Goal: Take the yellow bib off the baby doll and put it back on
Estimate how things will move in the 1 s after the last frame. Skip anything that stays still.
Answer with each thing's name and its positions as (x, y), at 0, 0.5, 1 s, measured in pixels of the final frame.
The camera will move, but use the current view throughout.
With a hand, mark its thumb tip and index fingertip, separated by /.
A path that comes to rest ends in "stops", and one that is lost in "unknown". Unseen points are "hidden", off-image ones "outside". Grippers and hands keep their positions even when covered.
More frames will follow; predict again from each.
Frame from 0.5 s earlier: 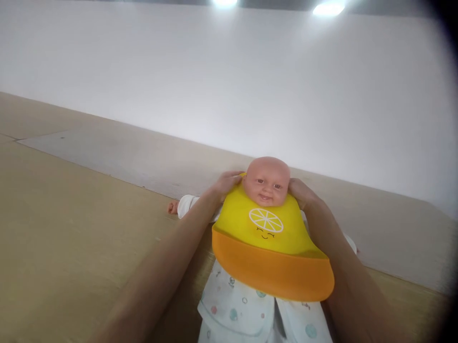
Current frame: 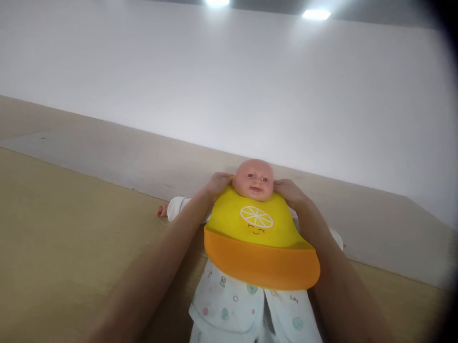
yellow bib with orange pocket: (259, 236) (259, 230) (255, 227)
left hand: (235, 183)/(237, 185) (232, 187)/(237, 187) (227, 194)/(227, 196)
right hand: (270, 192)/(271, 194) (267, 196)/(267, 198) (285, 205)/(279, 203)

